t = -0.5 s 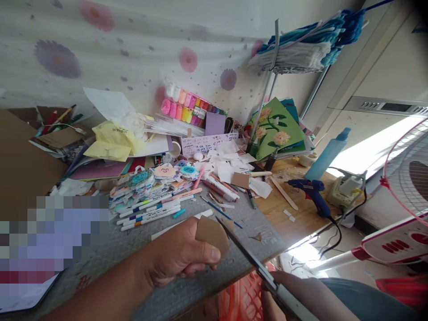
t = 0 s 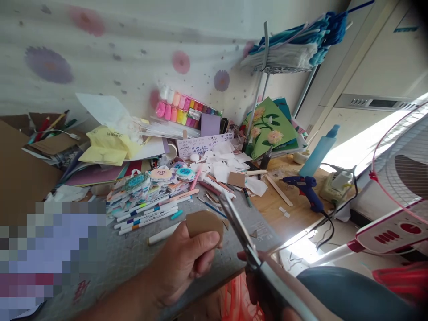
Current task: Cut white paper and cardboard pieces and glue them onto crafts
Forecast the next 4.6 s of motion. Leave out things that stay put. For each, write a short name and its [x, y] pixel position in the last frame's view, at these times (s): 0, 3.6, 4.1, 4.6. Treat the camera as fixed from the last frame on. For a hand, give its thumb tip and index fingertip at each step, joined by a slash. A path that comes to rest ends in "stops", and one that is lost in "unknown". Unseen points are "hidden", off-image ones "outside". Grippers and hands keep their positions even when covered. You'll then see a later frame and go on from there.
large metal scissors: [254, 259] [258, 268] hidden hidden
left hand: [217, 232]/[216, 252] [220, 240]/[196, 262] [222, 236]/[210, 244] [217, 224]/[213, 237]
right hand: [258, 266]/[234, 260] outside/[241, 272] unknown

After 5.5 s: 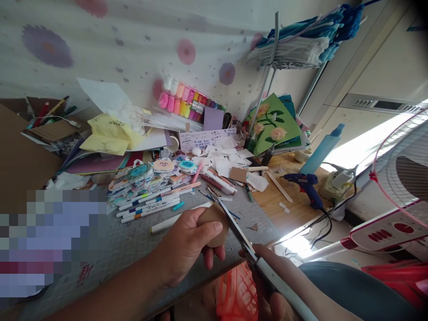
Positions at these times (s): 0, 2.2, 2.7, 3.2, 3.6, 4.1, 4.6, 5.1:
large metal scissors: [253, 255] [259, 262] [282, 226] [279, 200] stops
brown cardboard circle: [213, 225] [218, 233] [199, 198] [199, 251] outside [194, 245] [207, 211] [216, 211]
left hand: [224, 223]/[220, 235] [225, 240]/[212, 246] [209, 202]/[204, 208] [207, 252]/[205, 256] outside [206, 241]/[203, 247] [213, 205]/[214, 215] [208, 203]/[209, 212]
right hand: [277, 303]/[234, 257] [284, 312]/[249, 276] [278, 242]/[270, 225] [279, 206]/[278, 192] [275, 209]/[272, 205] [240, 245]/[232, 236] [225, 221]/[224, 213] [221, 207]/[221, 201]

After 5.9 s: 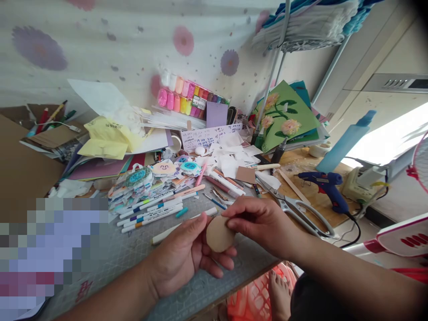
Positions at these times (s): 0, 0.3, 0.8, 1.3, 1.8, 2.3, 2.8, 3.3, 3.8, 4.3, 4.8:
large metal scissors: [289, 204] [289, 204] [284, 203] [303, 223] [288, 245] [278, 250] [273, 256] [278, 262] [294, 242] [280, 196] [279, 198]
brown cardboard circle: [220, 234] [219, 242] [214, 233] [212, 241] [212, 244] [214, 246] [217, 252] [219, 257] [220, 250] [217, 228] [222, 236]
left hand: [210, 213]/[227, 232] [209, 225]/[218, 232] [201, 226]/[211, 221] [197, 225]/[213, 232] [197, 228]/[213, 233] [198, 225]/[218, 233] [199, 233]/[218, 235] [199, 239]/[221, 243] [204, 227]/[216, 241] [206, 219]/[217, 209] [215, 231]/[221, 217]
right hand: [228, 226]/[224, 222] [245, 213]/[235, 205] [286, 209]/[283, 196] [295, 244]/[292, 214] [275, 265]/[266, 237] [277, 306]/[262, 233] [273, 314]/[253, 247] [274, 303]/[256, 252] [279, 265]/[270, 232] [285, 209]/[281, 192] [269, 216]/[264, 202]

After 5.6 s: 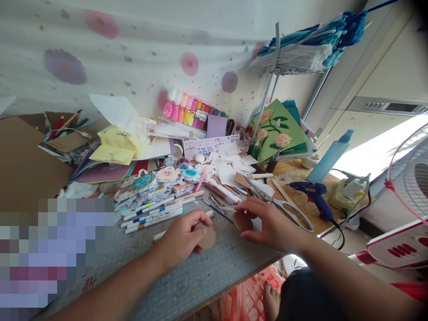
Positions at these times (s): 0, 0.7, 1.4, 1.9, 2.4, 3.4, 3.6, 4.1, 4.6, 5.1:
brown cardboard circle: [243, 222] [232, 236] [204, 234] [202, 231] [199, 227] [201, 229] [203, 229] [195, 219] [193, 220] [192, 222]
brown cardboard circle: [205, 236] [180, 274] hidden hidden hidden [171, 273] stops
white paper square: hidden hidden hidden hidden [234, 152] [221, 221] [221, 232] [217, 223] [211, 230] [219, 226]
left hand: [208, 233]/[212, 229] [189, 255]/[193, 260] [203, 232]/[195, 244] unknown
right hand: [244, 236]/[234, 212] [235, 228]/[236, 238] [241, 162]/[240, 159] [240, 164]/[240, 160] [236, 163]/[236, 160] [222, 221]/[222, 214] [217, 232]/[217, 223] [222, 213]/[223, 207] [219, 216]/[212, 204] [227, 222]/[224, 228]

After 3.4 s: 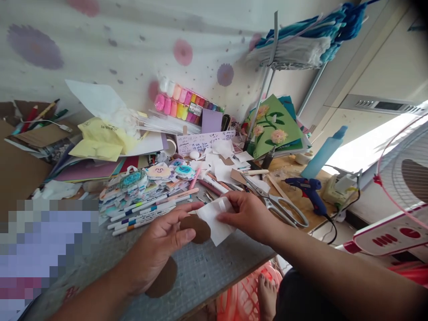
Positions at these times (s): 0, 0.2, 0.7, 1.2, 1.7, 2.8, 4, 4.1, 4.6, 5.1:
brown cardboard circle: [195, 229] [197, 229] [189, 218] [187, 220] [185, 223] [198, 234] [198, 228] stops
white paper square: [217, 219] [217, 232] [212, 222] [207, 230] [216, 226] [201, 224] [196, 228] [196, 228] [194, 230] [194, 232]
left hand: [194, 227]/[201, 215] [200, 229]/[200, 229] [190, 216]/[190, 216] [188, 218]/[189, 216] [186, 220]/[192, 212] [201, 235]/[191, 241] [195, 223]/[196, 220] [195, 223]/[197, 219] [194, 222]/[196, 225] [199, 227]/[200, 219]
right hand: [218, 220]/[218, 212] [213, 232]/[213, 221] [218, 212]/[219, 205] [215, 215]/[207, 203] [224, 221]/[221, 228] [207, 225]/[205, 206] [200, 228]/[206, 226] [200, 226]/[206, 225] [201, 234]/[207, 226] [200, 228]/[207, 223]

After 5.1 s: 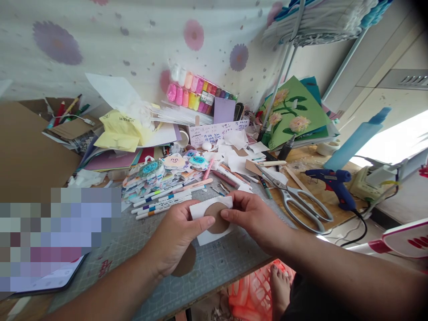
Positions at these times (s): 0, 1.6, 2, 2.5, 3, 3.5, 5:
brown cardboard circle: [217, 218] [210, 212] [213, 215] [210, 220] [211, 219] [210, 219] [211, 216]
white paper square: [212, 219] [208, 213] [209, 215] [207, 212] [206, 212] [205, 211] [210, 216]
blue hot glue gun: [334, 182] [354, 169] [279, 223] [268, 234] [268, 236] [271, 232] [279, 217]
left hand: [217, 214]/[216, 207] [210, 207]/[207, 209] [211, 213]/[210, 219] [213, 219]/[216, 220] [213, 217]/[214, 224] [212, 218]/[213, 223] [209, 213]/[204, 220]
right hand: [218, 216]/[224, 211] [339, 180]/[331, 178] [266, 236]/[267, 235] [265, 245]/[265, 245] [262, 245]/[262, 243] [264, 239]/[270, 241] [272, 230]/[273, 230]

